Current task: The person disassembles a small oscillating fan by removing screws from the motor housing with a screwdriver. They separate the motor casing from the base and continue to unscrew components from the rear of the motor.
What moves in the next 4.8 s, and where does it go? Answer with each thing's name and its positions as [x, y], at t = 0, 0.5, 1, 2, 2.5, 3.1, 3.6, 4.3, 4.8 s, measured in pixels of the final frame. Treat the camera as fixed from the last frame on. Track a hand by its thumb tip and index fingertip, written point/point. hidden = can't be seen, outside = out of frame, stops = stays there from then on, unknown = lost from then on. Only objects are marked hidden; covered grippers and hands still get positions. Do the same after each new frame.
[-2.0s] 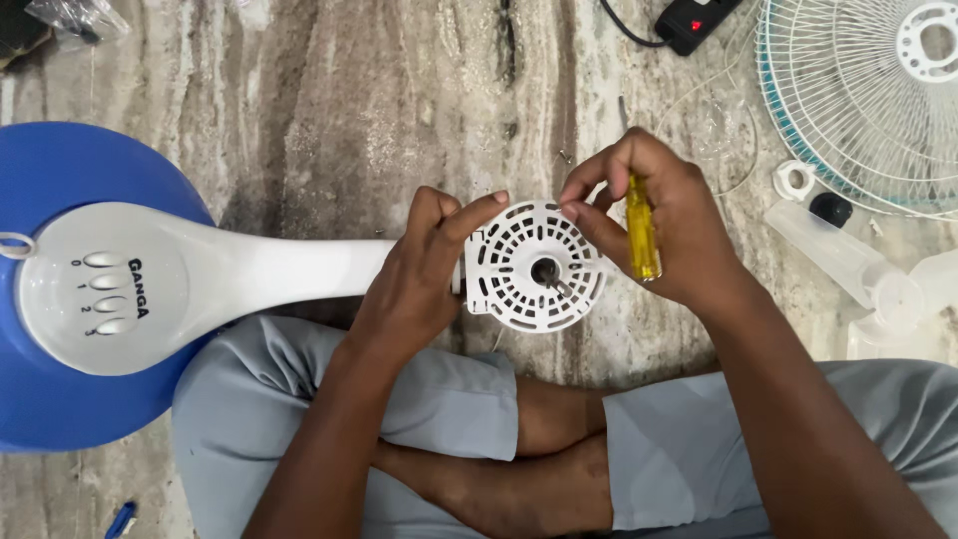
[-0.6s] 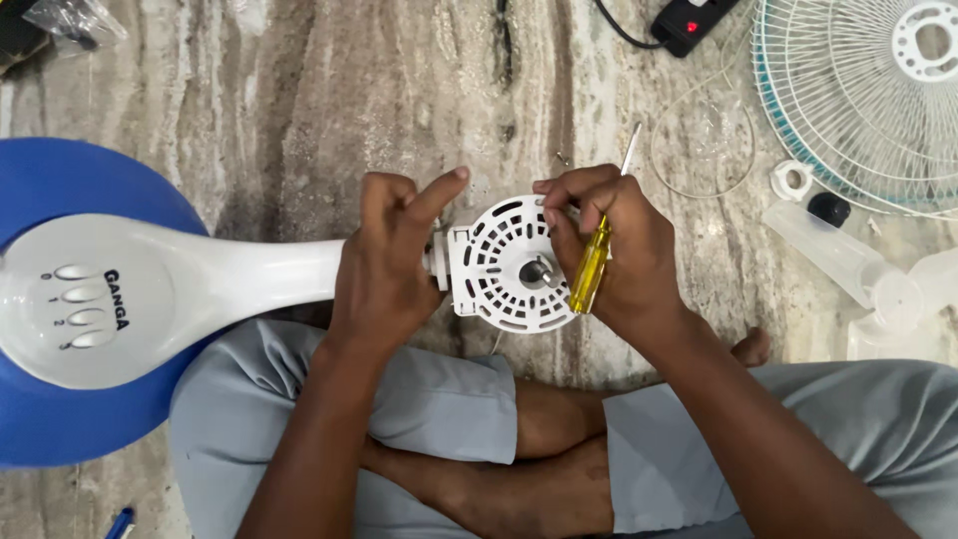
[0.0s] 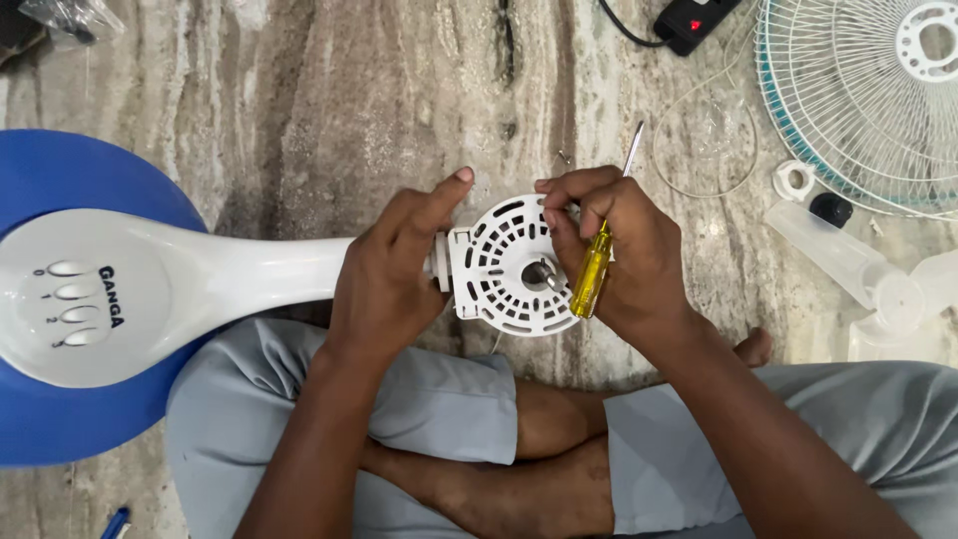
yellow-handled screwdriver: [605, 237] [605, 242] [605, 233] [629, 228] [626, 232] [628, 237] [628, 237] [645, 226] [625, 236]
small metal screw: hidden hidden hidden hidden hidden hidden hidden [560, 210] [553, 234]
left hand: [447, 260]/[460, 170] [442, 256]/[448, 182] [429, 264]/[468, 198] [433, 282]/[476, 226] [434, 277]/[472, 227] [428, 275]/[465, 231] [442, 259]/[469, 232] [442, 267]/[473, 229] [443, 269]/[472, 231]
right hand: [551, 215]/[587, 222] [548, 207]/[587, 224] [552, 205]/[587, 220] [578, 186]/[616, 201] [574, 189]/[612, 209] [575, 199]/[614, 217] [581, 203]/[614, 218] [580, 216]/[625, 204] [559, 238]/[605, 227]

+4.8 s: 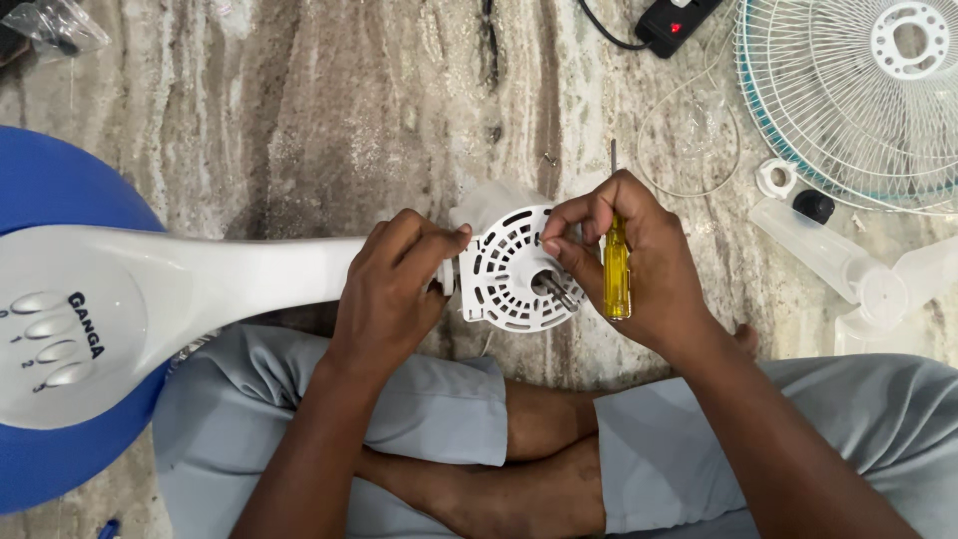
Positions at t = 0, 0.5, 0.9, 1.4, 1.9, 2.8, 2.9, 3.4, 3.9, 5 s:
yellow-handled screwdriver: [615, 241] [612, 250] [592, 259] [594, 270] [624, 245] [599, 267] [595, 270] [601, 260] [600, 262] [600, 251]
left hand: [434, 275]/[462, 238] [439, 261]/[464, 238] [445, 256]/[464, 241] [441, 256]/[463, 239] [430, 264]/[463, 234] [444, 255]/[466, 234] [441, 254]/[466, 233] [439, 259]/[466, 234] [438, 262]/[467, 234] [447, 260]/[469, 239]
right hand: [549, 243]/[595, 233] [551, 239]/[594, 240] [550, 249]/[581, 250] [543, 255]/[579, 265] [559, 231]/[606, 234] [549, 250]/[588, 260] [551, 252]/[590, 262] [549, 243]/[588, 255] [548, 251]/[586, 252] [543, 253]/[585, 244]

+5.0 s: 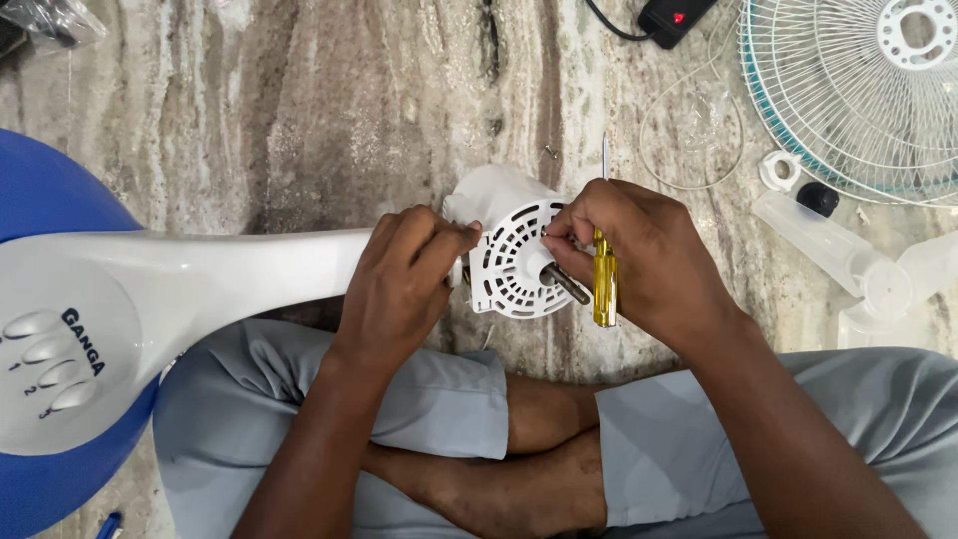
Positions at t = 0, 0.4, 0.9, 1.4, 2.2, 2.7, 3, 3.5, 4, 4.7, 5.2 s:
yellow-handled screwdriver: [603, 244] [600, 246] [601, 251] [598, 251] [602, 252] [602, 247] [644, 224] [626, 229] [595, 247] [589, 258] [592, 256]
left hand: [447, 254]/[469, 232] [441, 255]/[466, 232] [437, 256]/[467, 231] [443, 253]/[466, 236] [437, 256]/[467, 231] [428, 265]/[467, 229] [434, 276]/[462, 231] [433, 279]/[453, 241] stops
right hand: [545, 247]/[588, 237] [541, 252]/[587, 239] [538, 256]/[587, 250] [537, 250]/[584, 249] [538, 253]/[583, 247] [544, 252]/[585, 243] [569, 224]/[620, 216] [559, 226]/[603, 221] [546, 240]/[584, 239] [554, 248]/[576, 249] [536, 246]/[580, 248]

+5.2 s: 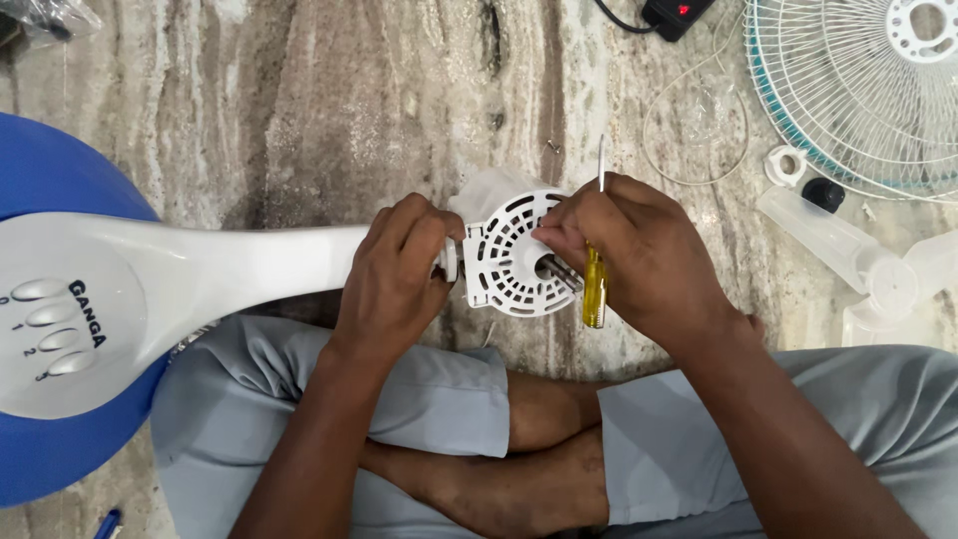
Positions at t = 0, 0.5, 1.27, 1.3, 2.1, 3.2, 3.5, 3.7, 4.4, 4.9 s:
yellow-handled screwdriver: [596, 247] [605, 240] [632, 196] [629, 199] [621, 185] [625, 178] [619, 177] [611, 176] stops
left hand: [437, 270]/[450, 234] [440, 271]/[451, 235] [439, 274]/[449, 237] [438, 276]/[449, 239] [448, 276]/[465, 204] [455, 272]/[447, 237] [456, 275]/[450, 237] [451, 276]/[452, 240] [456, 282]/[454, 221] [450, 286]/[463, 228]
right hand: [539, 238]/[583, 239] [547, 234]/[589, 235] [591, 166]/[617, 180] [592, 168]/[615, 184] [588, 159]/[613, 165] [595, 160]/[616, 164] [583, 160]/[608, 157] [584, 181]/[603, 159] [587, 180]/[607, 160] [583, 168]/[603, 159]

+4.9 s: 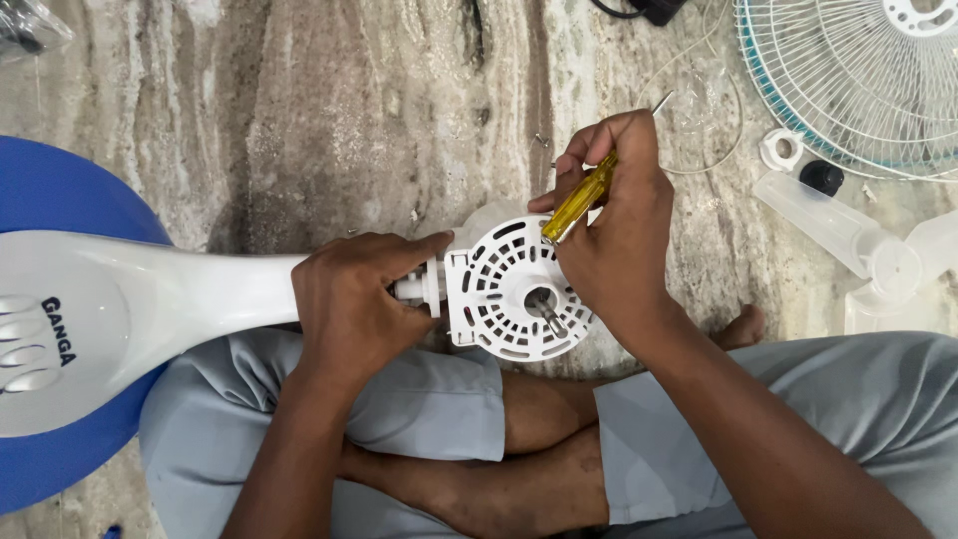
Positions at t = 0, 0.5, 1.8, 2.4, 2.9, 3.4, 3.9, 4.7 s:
yellow-handled screwdriver: [599, 178] [598, 177] [630, 189] [586, 242] [573, 247] [579, 241] [645, 182] [505, 417]
left hand: [436, 295]/[446, 235] [442, 298]/[441, 232] [449, 298]/[435, 252] [446, 283]/[438, 251] [444, 283]/[442, 253] [450, 275]/[437, 246] [449, 280]/[435, 257] [451, 288]/[427, 243]
right hand: [569, 166]/[588, 157] [565, 178]/[590, 160] [567, 201]/[610, 192] [540, 260]/[573, 234] [546, 259]/[558, 233] [545, 243]/[560, 220] [587, 199]/[627, 180] [482, 387]/[497, 417]

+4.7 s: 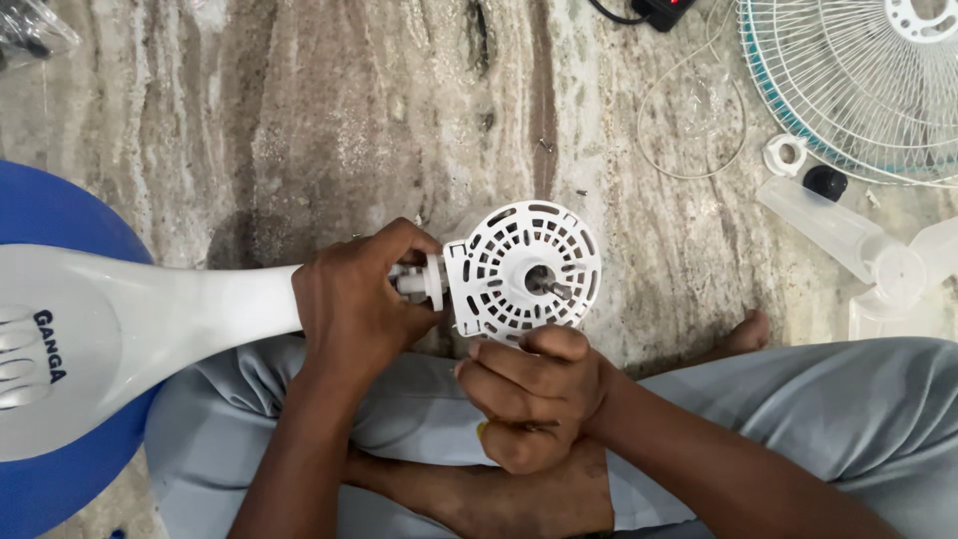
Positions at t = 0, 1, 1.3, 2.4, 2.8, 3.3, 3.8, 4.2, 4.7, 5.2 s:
yellow-handled screwdriver: [501, 422] [508, 409] [502, 415] [668, 214] [605, 236] [580, 245] [565, 254] stops
small metal screw: hidden hidden hidden [575, 219] [538, 249] [528, 257] hidden hidden hidden hidden
right hand: [480, 393]/[493, 422] [469, 360]/[494, 411] [468, 362]/[491, 405] [592, 218]/[647, 210] [550, 246]/[590, 240] [552, 257]/[560, 232] [551, 255]/[547, 235] [536, 262]/[545, 248] [528, 251]/[548, 233] [524, 253]/[552, 234]

